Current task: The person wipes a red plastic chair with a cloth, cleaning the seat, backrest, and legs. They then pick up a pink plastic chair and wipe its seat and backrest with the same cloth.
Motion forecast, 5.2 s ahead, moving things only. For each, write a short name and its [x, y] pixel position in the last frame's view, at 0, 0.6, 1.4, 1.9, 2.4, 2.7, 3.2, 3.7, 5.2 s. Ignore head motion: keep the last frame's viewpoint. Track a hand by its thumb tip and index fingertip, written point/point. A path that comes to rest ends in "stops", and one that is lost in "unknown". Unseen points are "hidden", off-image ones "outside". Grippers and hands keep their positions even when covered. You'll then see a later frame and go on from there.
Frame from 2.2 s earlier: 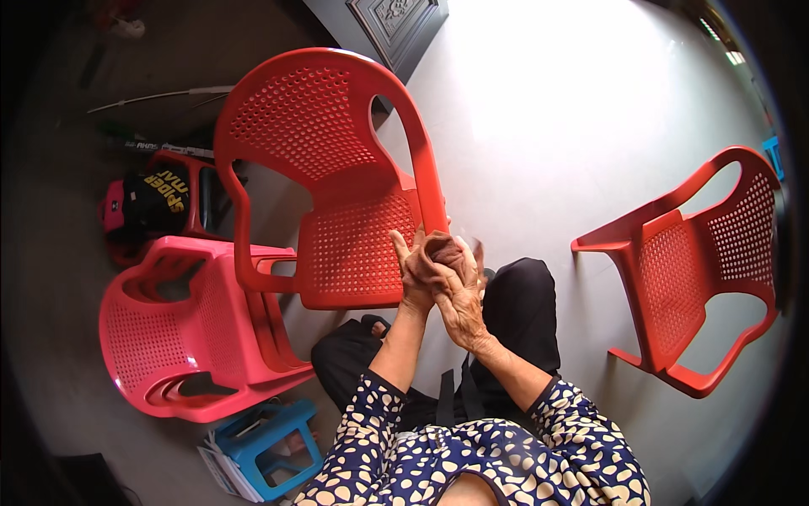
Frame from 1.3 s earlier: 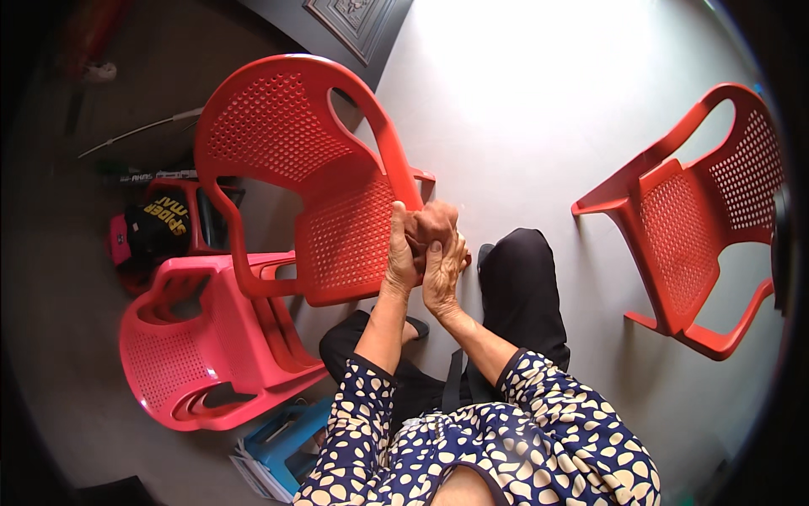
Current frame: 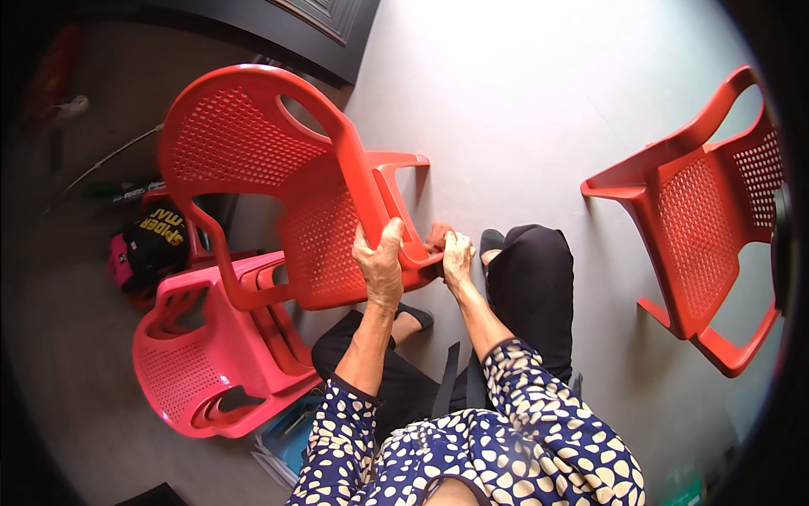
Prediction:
red plastic armchair: [303, 192] [293, 226] [294, 229] [309, 220] [247, 213] [249, 194] [319, 245] [345, 264] [334, 280]
brown cloth: [439, 237] [380, 197] [426, 218] [326, 122] [238, 132] [259, 244] [340, 349] [367, 267] [343, 224]
left hand: [391, 219]/[388, 221] [349, 321]/[341, 320] [373, 340]/[371, 319] [415, 344]/[409, 313] [401, 319]/[391, 301] [281, 309]/[293, 265] [322, 348]/[314, 331] [354, 359]/[347, 346] [364, 352]/[349, 339]
right hand: [447, 234]/[441, 236] [379, 199]/[387, 184] [376, 221]/[375, 212] [312, 128]/[312, 123] [237, 169]/[233, 150] [277, 259]/[270, 262] [335, 347]/[333, 334] [370, 265]/[367, 259] [351, 226]/[341, 219]

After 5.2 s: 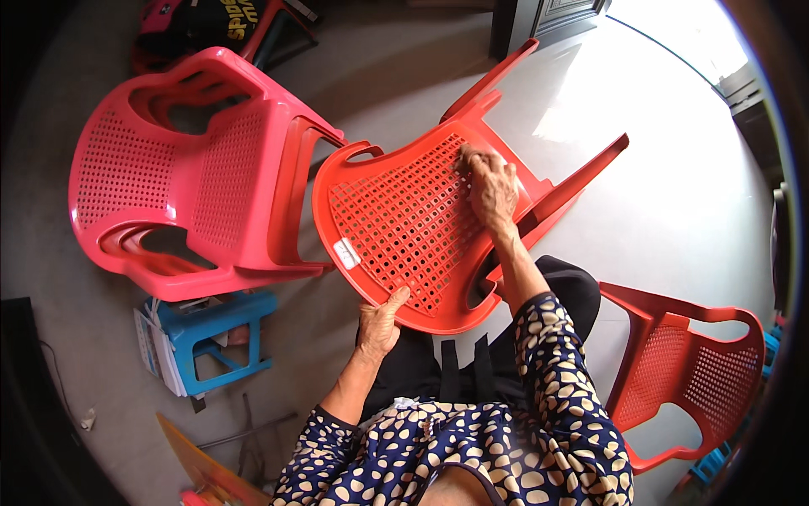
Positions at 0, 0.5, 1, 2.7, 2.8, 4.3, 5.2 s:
brown cloth: [470, 164] [429, 207] [485, 166] [435, 209] [437, 203] [383, 167] [325, 207]
left hand: [408, 290]/[393, 267] [406, 294]/[392, 270] [410, 300]/[397, 275] [406, 294]/[392, 270] [405, 295]/[391, 271] [412, 299]/[404, 279] [411, 294]/[406, 281]
right hand: [477, 173]/[472, 159] [438, 211]/[430, 196] [450, 136]/[454, 134] [396, 256]/[423, 209] [399, 249]/[422, 208] [386, 175]/[392, 165] [333, 206]/[336, 199]

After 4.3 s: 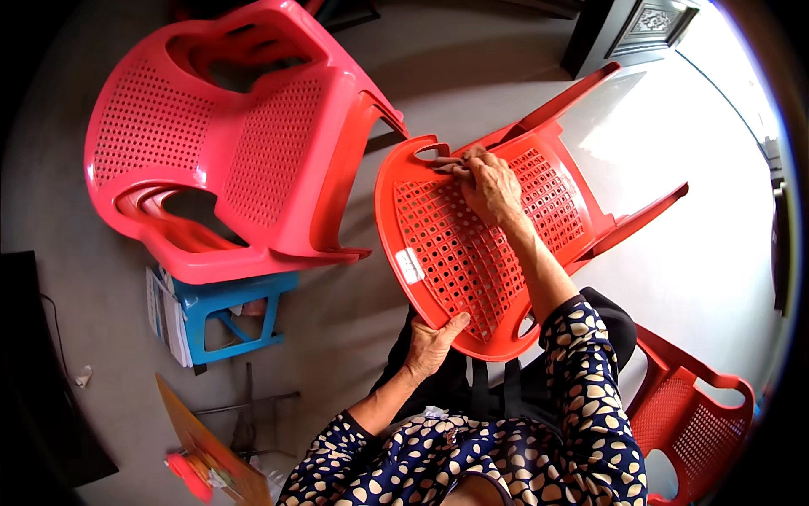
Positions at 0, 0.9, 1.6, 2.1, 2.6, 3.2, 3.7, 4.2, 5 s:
brown cloth: [458, 166] [389, 200] [423, 261] [573, 209] [511, 288] [582, 210] [510, 278] [409, 273] [423, 298]
left hand: [466, 316]/[461, 293] [467, 313]/[463, 296] [463, 318]/[451, 286] [458, 316]/[450, 286] [455, 305]/[447, 280] [455, 309]/[447, 284] [443, 297]/[445, 272] [391, 295]/[428, 265] [391, 290]/[430, 270]
right hand: [460, 176]/[467, 166] [399, 200]/[402, 193] [437, 296]/[441, 276] [565, 223]/[574, 217] [496, 307]/[509, 298] [580, 220]/[587, 210] [495, 300]/[510, 280] [418, 313]/[410, 275] [426, 323]/[422, 290]

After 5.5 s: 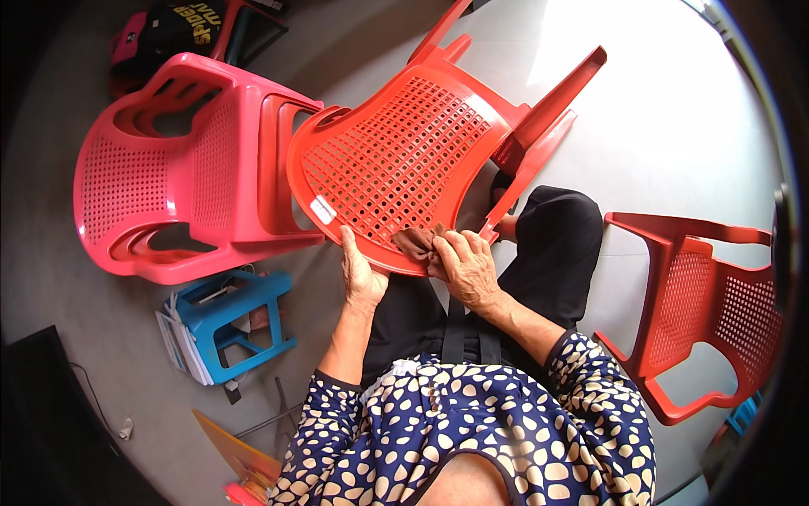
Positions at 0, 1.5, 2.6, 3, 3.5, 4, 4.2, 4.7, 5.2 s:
red plastic armchair: [411, 143] [413, 140] [425, 142] [402, 148] [412, 142] [417, 150] [416, 152] [420, 158] [413, 154]
brown cloth: [422, 245] [472, 115] [493, 213] [441, 225] [418, 245] [455, 146] [502, 113] [440, 68] [446, 75]
left hand: [340, 225]/[360, 206] [387, 236]/[371, 216] [381, 236]/[363, 216] [388, 234]/[380, 224] [323, 225]/[331, 251] [317, 186]/[324, 178] [321, 198]/[319, 191] [329, 206]/[319, 202] [321, 205]/[319, 202]
right hand: [434, 262]/[437, 236] [474, 130]/[481, 112] [488, 223]/[481, 202] [445, 254]/[445, 232] [432, 270]/[427, 239] [470, 158]/[471, 134] [503, 118]/[510, 111] [440, 77]/[437, 73] [445, 74]/[441, 74]

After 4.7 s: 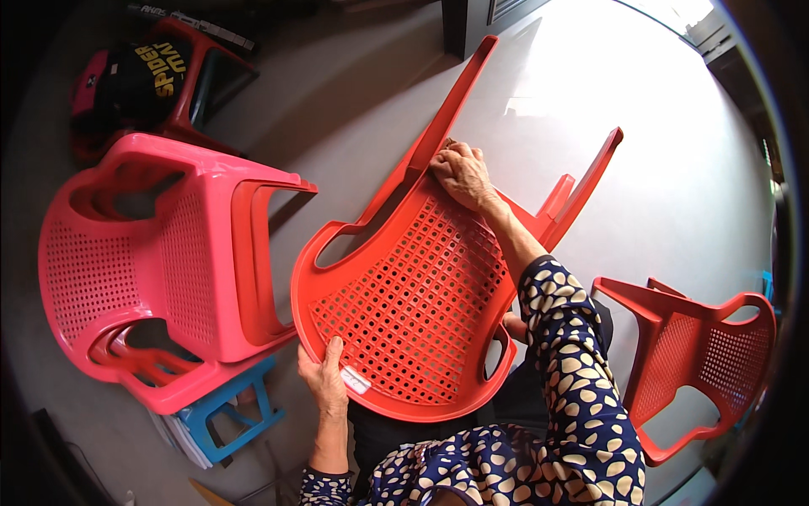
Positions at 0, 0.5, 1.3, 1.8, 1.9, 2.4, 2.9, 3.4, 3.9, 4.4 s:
red plastic armchair: [430, 276] [425, 277] [418, 273] [417, 279] [420, 277] [428, 271] [432, 263] [427, 260] [427, 259] [445, 235]
brown cloth: [445, 154] [459, 174] [331, 293] [310, 291] [313, 303] [437, 296] [562, 181] [518, 274] [533, 204] [545, 228]
left hand: [335, 339]/[319, 327] [327, 341]/[321, 329] [321, 340]/[330, 331] [315, 336]/[333, 336] [315, 336]/[329, 329] [324, 331]/[316, 317] [321, 327]/[312, 312] [319, 324]/[309, 309] [321, 325]/[311, 312] [283, 329]/[262, 298]
right hand: [445, 166]/[440, 159] [459, 175]/[452, 170] [337, 307]/[331, 294] [325, 302]/[317, 288] [330, 313]/[322, 298] [454, 313]/[455, 298] [550, 192]/[558, 191] [514, 271]/[522, 271] [533, 203]/[540, 194] [549, 226]/[561, 218]

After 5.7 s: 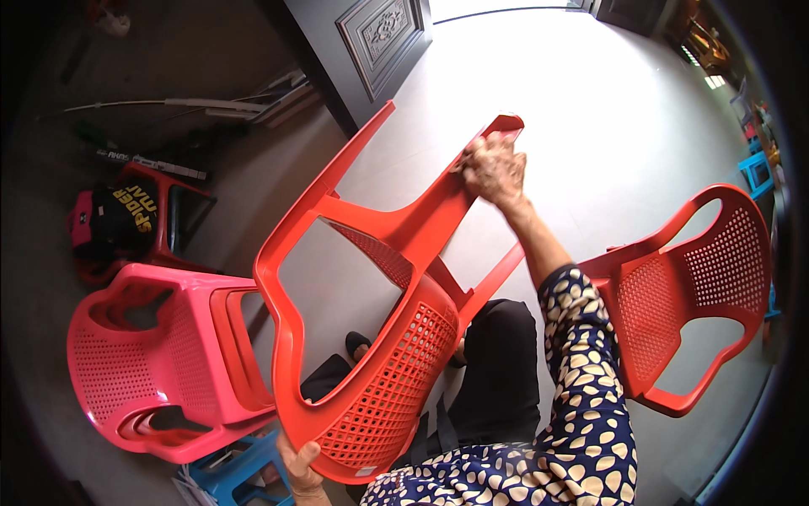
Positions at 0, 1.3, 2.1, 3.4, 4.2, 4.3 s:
red plastic armchair: [398, 291] [396, 299] [397, 310] [398, 314] [416, 293] [419, 294]
brown cloth: [468, 161] [450, 188] [381, 226] [341, 208] [466, 189] [507, 155]
left hand: [315, 443]/[300, 406] [307, 411]/[313, 377] [344, 418]/[340, 381] [358, 421]/[361, 404] [353, 422]/[351, 385] [354, 424]/[351, 385]
right hand: [474, 166]/[478, 152] [449, 190]/[457, 184] [385, 229]/[387, 219] [339, 205]/[344, 197] [472, 192]/[480, 173] [504, 155]/[522, 141]

